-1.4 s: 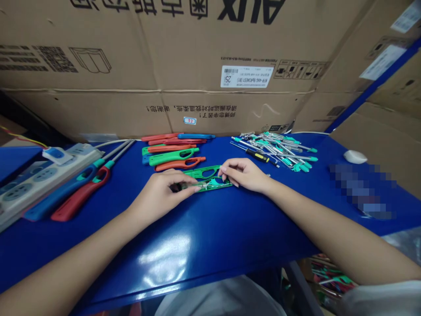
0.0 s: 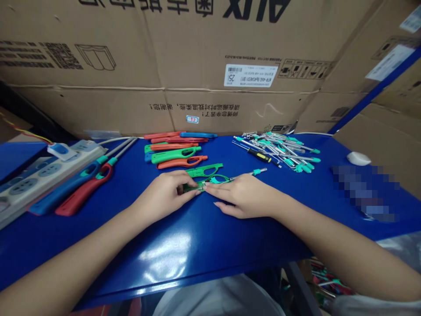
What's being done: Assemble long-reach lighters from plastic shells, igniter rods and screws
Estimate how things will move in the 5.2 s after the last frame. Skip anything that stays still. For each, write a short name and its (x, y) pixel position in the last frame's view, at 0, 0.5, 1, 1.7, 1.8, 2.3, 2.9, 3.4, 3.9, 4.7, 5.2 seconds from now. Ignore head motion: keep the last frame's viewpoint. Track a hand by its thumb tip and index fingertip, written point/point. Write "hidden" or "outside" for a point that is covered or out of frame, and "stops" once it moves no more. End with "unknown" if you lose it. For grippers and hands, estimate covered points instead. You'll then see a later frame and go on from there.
green plastic cover shell: (200, 170) (200, 170) (200, 170) (200, 170) (200, 170) (200, 170) (200, 170) (200, 170) (200, 170) (210, 169) (210, 183)
left hand: (200, 190)/(198, 190) (201, 190)/(197, 191) (202, 191)/(197, 191) (200, 191)/(202, 191) (200, 191)/(203, 192) (203, 195)/(203, 187) (207, 199)/(220, 190) (203, 196)/(220, 191) (203, 196)/(219, 191) (198, 183)/(206, 169) (203, 193)/(207, 177)
right hand: (218, 205)/(203, 191) (218, 205)/(206, 193) (219, 205)/(206, 195) (223, 192)/(217, 187) (224, 189)/(218, 186) (228, 186)/(225, 191) (227, 186)/(225, 191) (227, 186)/(225, 192) (224, 184)/(221, 189) (227, 168)/(231, 169) (225, 173)/(217, 173)

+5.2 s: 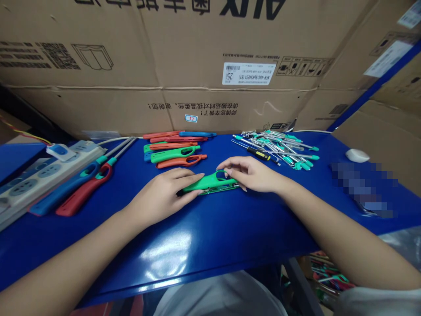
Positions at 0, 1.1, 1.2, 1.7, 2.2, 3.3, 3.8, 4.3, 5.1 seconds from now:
left hand: (202, 192)/(207, 176) (200, 194)/(202, 185) (201, 194)/(202, 185) (200, 195)/(201, 185) (201, 196)/(202, 184) (200, 188)/(199, 185) (205, 193)/(205, 177) (205, 195)/(203, 188) (201, 191)/(202, 185)
right hand: (224, 172)/(217, 171) (221, 191)/(214, 181) (221, 191)/(214, 181) (221, 191)/(214, 180) (222, 191)/(214, 180) (220, 185)/(218, 181) (222, 175)/(225, 180) (219, 186)/(214, 185) (221, 184)/(225, 179)

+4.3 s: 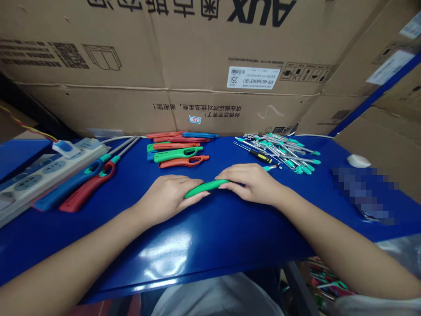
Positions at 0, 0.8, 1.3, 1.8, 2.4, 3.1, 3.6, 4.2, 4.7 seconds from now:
green lighter body with igniter rod: (208, 187) (209, 183) (207, 187) (207, 183) (200, 175) (205, 181) (204, 186) (209, 191) (214, 190)
green plastic cover shell: (207, 185) (209, 182) (207, 185) (206, 181) (198, 174) (204, 179) (203, 184) (207, 189) (213, 187)
left hand: (207, 196)/(205, 188) (203, 191)/(204, 186) (204, 192)/(202, 191) (201, 188)/(201, 186) (192, 181)/(192, 176) (199, 187)/(201, 183) (203, 190)/(194, 202) (203, 194)/(200, 195) (203, 196)/(206, 185)
right hand: (221, 187)/(216, 186) (223, 185)/(227, 180) (219, 187)/(224, 185) (218, 185)/(215, 180) (239, 170)/(236, 170) (221, 184)/(219, 179) (222, 186)/(222, 183) (222, 193)/(225, 194) (237, 184)/(241, 177)

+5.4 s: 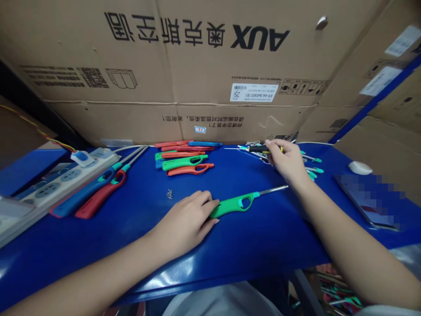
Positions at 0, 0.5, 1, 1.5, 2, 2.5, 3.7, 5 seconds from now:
green lighter body with igniter rod: (232, 206) (232, 211) (229, 210) (230, 210) (230, 209) (229, 207) (231, 195) (231, 194)
green plastic cover shell: (230, 205) (231, 210) (228, 208) (229, 208) (228, 208) (228, 205) (230, 193) (230, 193)
black and yellow screwdriver: (257, 148) (204, 186) (201, 184) (202, 182) (202, 183) (213, 172) (242, 167) (241, 167)
small metal screw: hidden hidden hidden hidden (172, 187) (178, 179) (214, 193) (215, 195)
left hand: (216, 218)/(220, 205) (223, 224)/(224, 210) (220, 221)/(224, 208) (221, 221)/(227, 206) (222, 221)/(227, 205) (220, 217)/(226, 201) (215, 197)/(217, 196) (218, 199)/(219, 200)
right hand: (263, 141)/(266, 155) (206, 180)/(210, 185) (204, 178)/(205, 181) (207, 176)/(208, 180) (208, 178)/(208, 179) (220, 161)/(220, 167) (243, 145)/(244, 158) (243, 141)/(243, 157)

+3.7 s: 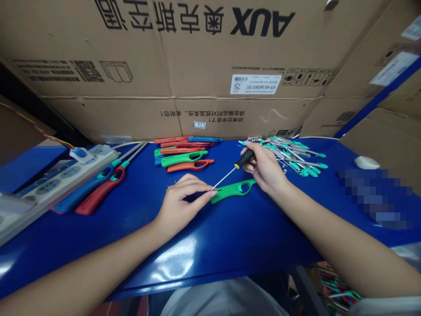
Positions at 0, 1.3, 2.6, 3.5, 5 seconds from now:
black and yellow screwdriver: (241, 163) (241, 163) (221, 167) (219, 165) (218, 168)
small metal screw: (212, 190) (214, 192) (217, 198) hidden hidden
left hand: (214, 193)/(216, 193) (217, 195)/(218, 197) (220, 202)/(222, 202) (214, 202)/(220, 189) (216, 202)/(219, 197)
right hand: (243, 140)/(244, 154) (243, 136)/(243, 153) (218, 174)/(205, 142) (214, 172)/(213, 141) (211, 171)/(204, 151)

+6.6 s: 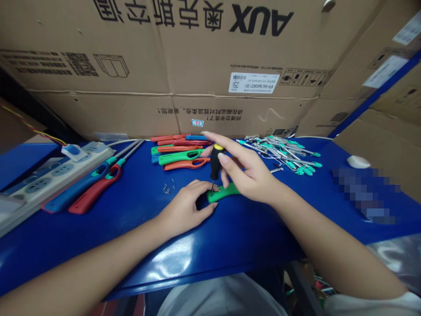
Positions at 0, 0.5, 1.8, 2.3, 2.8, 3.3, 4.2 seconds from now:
right hand: (221, 158)/(202, 138) (207, 174)/(204, 150) (213, 175)/(203, 149) (216, 163)/(198, 145) (213, 172)/(208, 156) (220, 159)/(205, 149) (218, 167)/(200, 154)

